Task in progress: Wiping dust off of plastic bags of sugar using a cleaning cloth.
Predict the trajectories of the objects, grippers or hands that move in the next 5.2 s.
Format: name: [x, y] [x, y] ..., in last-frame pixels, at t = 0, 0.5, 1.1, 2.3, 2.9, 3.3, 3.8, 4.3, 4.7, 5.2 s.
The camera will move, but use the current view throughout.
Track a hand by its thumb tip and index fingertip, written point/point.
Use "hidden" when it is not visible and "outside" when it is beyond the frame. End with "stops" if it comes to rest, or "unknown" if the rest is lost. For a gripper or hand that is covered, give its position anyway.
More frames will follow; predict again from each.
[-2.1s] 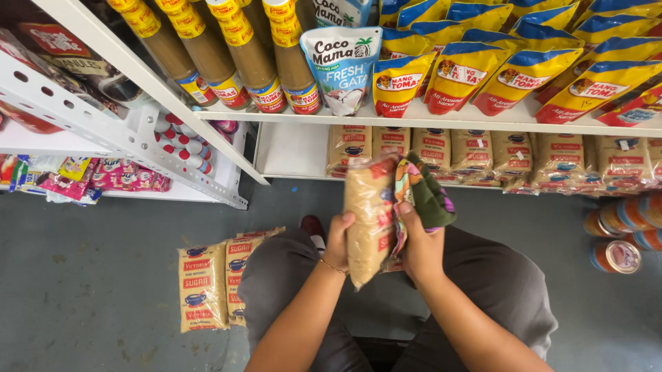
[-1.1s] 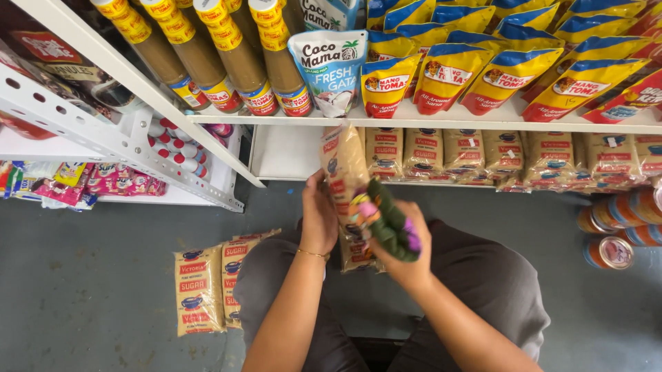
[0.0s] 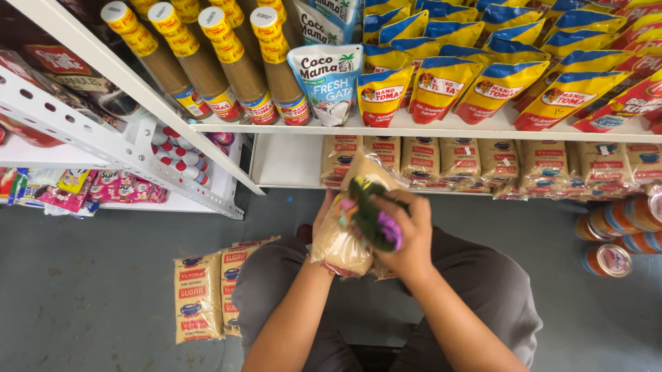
green floral cleaning cloth: [372, 215] [338, 246] [400, 196] [355, 237] [343, 248] [397, 195] [363, 220] [408, 195] [416, 199] [414, 194]
plastic bag of brown sugar: [354, 217] [358, 203] [349, 212] [342, 191] [354, 196] [358, 223] [342, 206] [368, 220] [373, 203] [371, 202]
left hand: [326, 191]/[363, 190] [326, 187]/[360, 184] [323, 200]/[361, 194] [306, 184]/[333, 175] [346, 194]/[364, 184] [364, 185]/[380, 178] [357, 212]/[371, 199] [353, 195]/[366, 171] [353, 185]/[375, 197] [370, 191]/[368, 197]
right hand: [360, 227]/[376, 199] [338, 264]/[342, 228] [377, 205]/[388, 177] [352, 254]/[358, 220] [342, 266]/[343, 229] [380, 213]/[400, 182] [347, 238]/[361, 202] [393, 199]/[382, 190] [400, 195]/[396, 189] [396, 192]/[403, 184]

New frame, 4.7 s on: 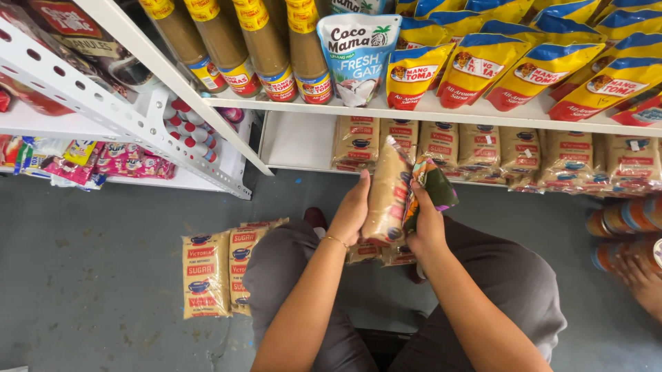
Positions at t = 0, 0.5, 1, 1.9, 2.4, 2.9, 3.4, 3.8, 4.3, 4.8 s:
green floral cleaning cloth: [430, 189] [427, 183] [378, 147] [373, 147] [371, 144] [423, 208] [415, 234] [407, 227] [439, 211] [450, 199]
plastic bag of brown sugar: [388, 193] [384, 193] [339, 138] [353, 136] [359, 135] stops
plastic bag of brown sugar: [398, 255] [398, 255] [398, 255] [398, 255] [398, 255] [389, 229] [390, 241] [388, 238] [384, 192] [351, 187]
left hand: [364, 173]/[386, 185] [381, 179]/[377, 184] [331, 132]/[330, 131] [349, 126]/[345, 126] [353, 135]/[351, 134] [377, 217]/[371, 221] [382, 227]/[390, 235] [387, 227]/[389, 228] [353, 184]/[373, 186] [314, 162]/[356, 147]
right hand: [414, 184]/[410, 178] [409, 181]/[416, 173] [366, 147]/[370, 138] [367, 134]/[376, 127] [367, 141]/[376, 123] [410, 205]/[430, 201] [409, 225]/[410, 230] [400, 215]/[398, 222] [438, 208]/[425, 198] [438, 208]/[441, 183]

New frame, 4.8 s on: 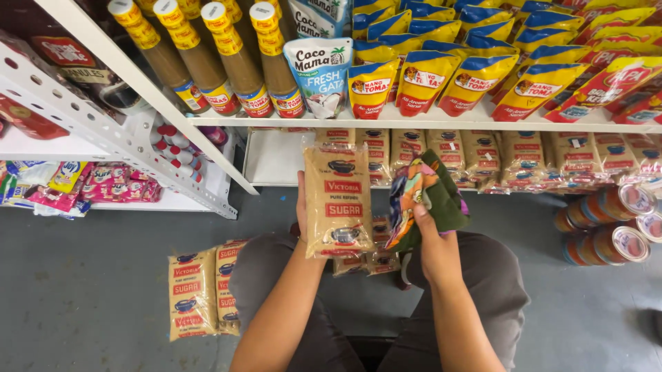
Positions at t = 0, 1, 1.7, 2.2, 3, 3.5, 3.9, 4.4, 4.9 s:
green floral cleaning cloth: [426, 202] [328, 245] [368, 189] [350, 182] [331, 199] [372, 223] [402, 212] [342, 234] [330, 203]
plastic bag of brown sugar: [338, 200] [341, 203] [339, 223] [346, 226] [339, 223] [324, 210] [345, 193] [340, 205] [326, 230]
left hand: [299, 173]/[338, 158] [307, 184]/[347, 173] [307, 201]/[342, 183] [329, 203]/[359, 192] [305, 197]/[336, 183] [292, 198]/[340, 176] [308, 188]/[334, 178] [319, 186]/[355, 182] [323, 191]/[341, 167]
right hand: [415, 210]/[418, 188] [325, 261]/[332, 225] [356, 202]/[377, 169] [338, 199]/[358, 161] [327, 221]/[337, 177] [358, 223]/[359, 207] [380, 221]/[389, 189] [335, 252]/[350, 212] [329, 226]/[339, 182]

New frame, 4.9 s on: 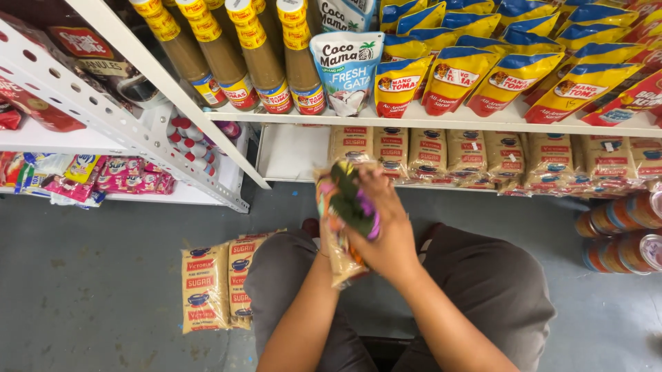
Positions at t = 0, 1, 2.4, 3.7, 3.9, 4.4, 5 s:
green floral cleaning cloth: [349, 200] [328, 248] [427, 215] [339, 255] [347, 248] [384, 213] [393, 202]
plastic bag of brown sugar: [343, 227] [342, 201] [383, 194] [345, 194] [342, 203] [355, 216] [360, 224]
left hand: [340, 188]/[358, 163] [327, 194]/[350, 178] [329, 180]/[366, 181] [296, 195]/[347, 183] [299, 195]/[346, 183] [328, 195]/[369, 185] [341, 197]/[372, 192]
right hand: [346, 223]/[358, 179] [330, 274]/[337, 222] [406, 224]/[414, 200] [334, 267]/[343, 225] [341, 262]/[347, 220] [369, 229]/[393, 187] [376, 217]/[393, 180]

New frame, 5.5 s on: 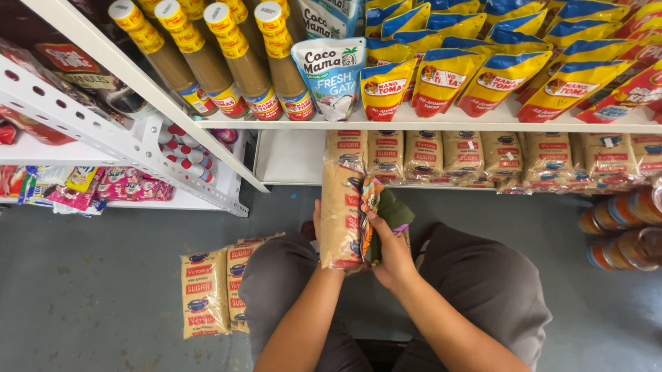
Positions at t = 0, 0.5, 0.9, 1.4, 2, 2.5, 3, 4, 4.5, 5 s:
green floral cleaning cloth: [384, 218] [401, 208] [390, 161] [367, 150] [375, 161] [398, 196] [395, 220] [385, 225] [385, 205] [321, 202]
plastic bag of brown sugar: [343, 214] [367, 203] [361, 159] [348, 144] [350, 154] [354, 141] stops
plastic bag of brown sugar: [392, 243] [392, 243] [392, 243] [392, 243] [392, 243] [392, 243] [397, 230] [397, 220] [411, 218] hidden
left hand: [319, 197]/[353, 184] [345, 190]/[364, 189] [358, 150]/[350, 153] [343, 134]/[336, 132] [338, 140]/[333, 143] [353, 194]/[345, 205] [392, 245]/[374, 241] [402, 245]/[386, 236] [389, 227]/[374, 220] [370, 204]/[355, 216]
right hand: [373, 214]/[372, 196] [389, 204]/[387, 196] [377, 162]/[382, 151] [361, 134]/[372, 127] [368, 143]/[379, 135] [388, 200]/[397, 186] [395, 234]/[399, 212] [400, 238]/[398, 223] [372, 228]/[382, 221] [358, 241]/[371, 229]

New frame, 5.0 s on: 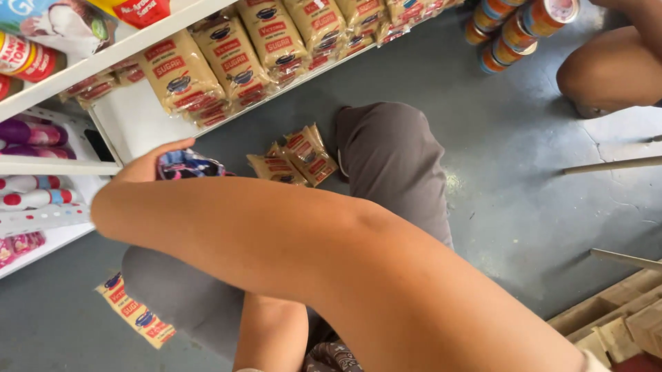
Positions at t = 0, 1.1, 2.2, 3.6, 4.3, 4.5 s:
green floral cleaning cloth: [188, 166] [244, 79] [286, 43] [224, 137] [243, 75] [220, 130]
plastic bag of brown sugar: hidden [275, 128] [250, 98] [214, 126] [266, 161] [242, 144]
left hand: [244, 137]/[242, 158] [273, 136]/[271, 134] [254, 144]/[245, 125] [187, 149]/[211, 124] [221, 156]/[259, 139] [199, 154]/[229, 122]
right hand: [257, 183]/[267, 162] [245, 96]/[262, 65] [272, 64]/[278, 46] [235, 150]/[235, 116] [246, 103]/[258, 43] [239, 153]/[219, 103]

